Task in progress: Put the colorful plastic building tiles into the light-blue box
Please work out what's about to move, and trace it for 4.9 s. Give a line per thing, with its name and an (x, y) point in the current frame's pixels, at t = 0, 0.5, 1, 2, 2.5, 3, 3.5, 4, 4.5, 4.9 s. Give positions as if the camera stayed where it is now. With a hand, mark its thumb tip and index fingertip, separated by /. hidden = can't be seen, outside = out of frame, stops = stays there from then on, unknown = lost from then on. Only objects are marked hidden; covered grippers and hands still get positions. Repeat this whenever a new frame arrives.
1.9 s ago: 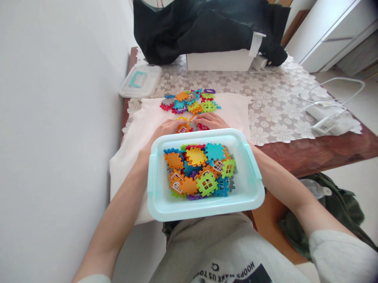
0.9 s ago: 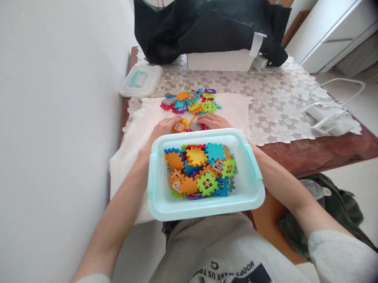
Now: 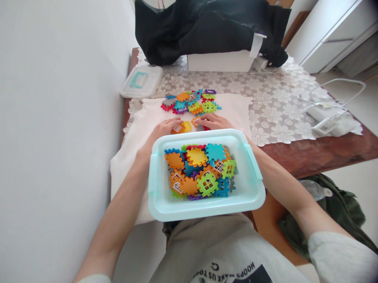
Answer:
yellow and orange window tiles: (177, 128) (176, 128) (170, 112) (166, 121) (169, 138) (181, 154) (189, 168) stops
red and gray tiles: (201, 128) (203, 128) (203, 129) (204, 128) (210, 118) (227, 138) (204, 155) stops
left hand: (181, 135)/(184, 123) (176, 134)/(179, 123) (175, 118)/(168, 108) (158, 126)/(163, 116) (158, 146)/(169, 130) (174, 169)/(182, 150) (186, 130)/(187, 121) (185, 136)/(193, 128) (185, 136)/(191, 129) (185, 136)/(189, 123)
right hand: (202, 134)/(194, 126) (202, 133)/(196, 125) (201, 136)/(197, 132) (201, 136)/(202, 131) (204, 124)/(202, 113) (243, 146)/(216, 137) (200, 131)/(197, 116) (200, 135)/(196, 118) (202, 129)/(200, 119) (202, 129)/(201, 120)

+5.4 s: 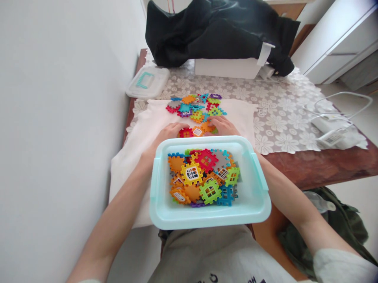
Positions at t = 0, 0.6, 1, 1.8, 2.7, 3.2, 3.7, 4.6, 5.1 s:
solid yellow tile: hidden (173, 131) (183, 151) (178, 184) stops
red square tile: (186, 133) (172, 125) (182, 147) (172, 183) stops
orange and green tiles: (209, 127) (213, 127) (225, 133) (221, 158) stops
blue and green tiles: hidden hidden (208, 118) (209, 120) (215, 123) (214, 122) (216, 120) (218, 123) (223, 138)
left hand: (185, 139)/(189, 130) (167, 129)/(177, 125) (173, 158)/(182, 146) (189, 139)/(193, 125) (192, 134)/(196, 126) (193, 133)/(195, 125) unknown
right hand: (205, 134)/(204, 127) (209, 133)/(209, 125) (232, 139)/(215, 121) (208, 132)/(207, 119) (210, 127)/(210, 121) (211, 129)/(209, 114) (213, 127)/(212, 117) (216, 127)/(216, 126) (235, 139)/(224, 134)

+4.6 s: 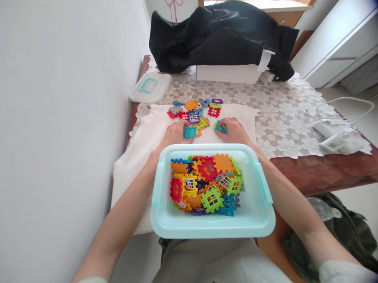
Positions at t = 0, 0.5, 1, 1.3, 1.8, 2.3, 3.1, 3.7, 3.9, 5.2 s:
orange tile with white window: (196, 134) (197, 136) (186, 135) (200, 162) stops
blue and green tiles: (220, 127) (226, 144) (222, 164) stops
solid teal tile: (190, 133) (192, 133) (182, 132) (185, 139) (185, 139) (185, 139) (185, 139) (175, 141) (176, 142) (179, 164)
purple tile with white window: (194, 118) (194, 118) (194, 118) (194, 118) (190, 120) (192, 124) (180, 132) (185, 139) (184, 141) (198, 171)
green window and orange tiles: (203, 123) (203, 123) (203, 123) (202, 124) (204, 126) (204, 126) (206, 127) (207, 127) (207, 128) (219, 185)
left hand: (190, 138)/(189, 126) (195, 140)/(190, 130) (173, 128)/(183, 132) (183, 118)/(188, 122) (183, 123)/(188, 121) (187, 134)/(194, 122) (185, 134)/(183, 125) (179, 147)/(180, 141) (180, 145)/(185, 138) (173, 123)/(173, 109)
right hand: (218, 131)/(218, 130) (239, 145)/(227, 139) (210, 128)/(208, 122) (202, 140)/(200, 124) (202, 133)/(202, 124) (202, 132)/(203, 127) (205, 132)/(206, 125) (206, 134)/(206, 128) (206, 133)/(207, 129) (202, 134)/(199, 125)

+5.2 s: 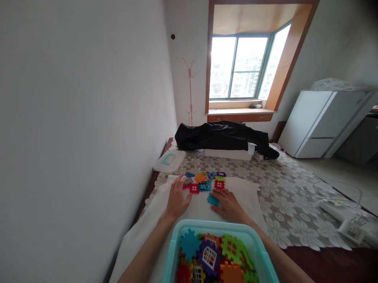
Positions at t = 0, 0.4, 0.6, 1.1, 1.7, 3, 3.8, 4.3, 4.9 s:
solid gray and red tiles: (188, 182) (189, 185) (189, 184) (205, 213) (204, 212) (193, 263) stops
solid teal tile: (213, 200) (221, 189) (223, 188) (223, 190) (224, 193) (231, 238) stops
red window tile: (219, 185) (219, 184) (218, 185) (218, 187) (219, 191) (230, 263) stops
solid orange tile: (200, 178) (200, 178) (200, 178) (200, 178) (200, 178) (200, 178) (201, 177) (213, 209) (213, 209)
purple tile with white window: (221, 174) (221, 174) (221, 174) (221, 174) (221, 174) (221, 174) (216, 183) (212, 190) (216, 199)
red window tile: (194, 188) (194, 188) (194, 188) (194, 188) (194, 188) (194, 188) (197, 190) (201, 198) hidden
left hand: (188, 193)/(189, 180) (189, 188)/(190, 184) (190, 188)/(189, 184) (202, 225)/(199, 217) (199, 220)/(206, 212) (200, 200)/(201, 213) (203, 175)/(198, 172) (203, 177)/(206, 177) (206, 209)/(204, 190)
right hand: (214, 207)/(211, 196) (221, 195)/(220, 191) (225, 192)/(223, 186) (222, 194)/(221, 187) (221, 198)/(221, 192) (229, 189)/(226, 194) (210, 171)/(213, 170) (213, 175)/(211, 173) (224, 204)/(218, 189)

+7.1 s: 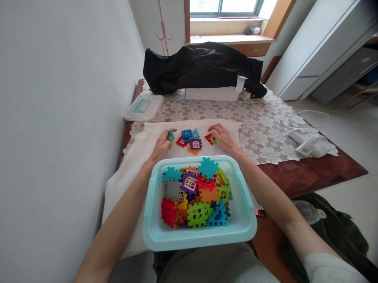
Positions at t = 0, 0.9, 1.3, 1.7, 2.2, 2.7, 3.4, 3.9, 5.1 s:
green window and light-blue tiles: (172, 138) (170, 136) (171, 166) (179, 201) stops
green and red tiles: (211, 138) (218, 128) (216, 161) (227, 200) stops
blue window tile: (187, 134) (187, 134) (187, 134) (187, 134) (187, 134) (187, 134) (188, 136) (187, 140) (195, 148)
purple tile with white window: (196, 145) (196, 145) (196, 145) (196, 145) (196, 145) (196, 145) (205, 134) (203, 139) (201, 140)
red triangle tile: (209, 138) (208, 138) (208, 138) (208, 138) (208, 137) (197, 144) (206, 131) (203, 136) (201, 138)
right hand: (212, 132)/(208, 133) (216, 129)/(218, 123) (225, 156)/(211, 150) (206, 131)/(204, 128) (207, 139)/(204, 133) (195, 149)/(194, 144) (204, 137)/(204, 135) (202, 142)/(195, 138) (200, 143)/(195, 139)

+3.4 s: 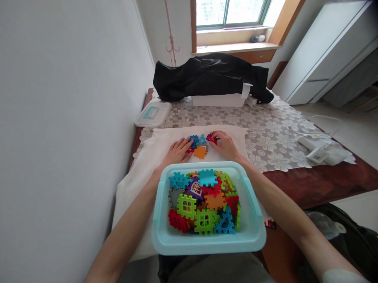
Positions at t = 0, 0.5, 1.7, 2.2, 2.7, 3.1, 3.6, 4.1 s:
solid orange tile: (200, 152) (200, 152) (202, 156) (202, 155) (185, 143) (187, 185) (186, 190) (186, 190)
blue window tile: (194, 141) (194, 145) (201, 153) (202, 154) (185, 136) (187, 175) (185, 189) (185, 189)
purple tile with white window: (211, 139) (209, 144) (208, 146) (207, 144) (210, 136) (217, 174) (229, 179) (229, 179)
red triangle tile: (212, 137) (209, 141) (207, 143) (207, 143) (210, 133) (224, 164) (219, 173) (219, 173)
light-blue triangle tiles: (202, 141) (202, 141) (202, 141) (202, 141) (202, 141) (202, 141) (202, 141) (198, 152)
left hand: (190, 153)/(193, 141) (191, 152)/(192, 141) (198, 165)/(201, 157) (195, 161)/(199, 157) (177, 143)/(182, 141) (172, 165)/(188, 168) (195, 155)/(193, 142) (193, 157)/(194, 148)
right hand: (210, 142)/(210, 141) (208, 147)/(201, 143) (207, 148)/(201, 144) (206, 146)/(201, 142) (213, 135)/(205, 135) (235, 172)/(212, 165) (199, 154)/(197, 139) (200, 157)/(196, 147)

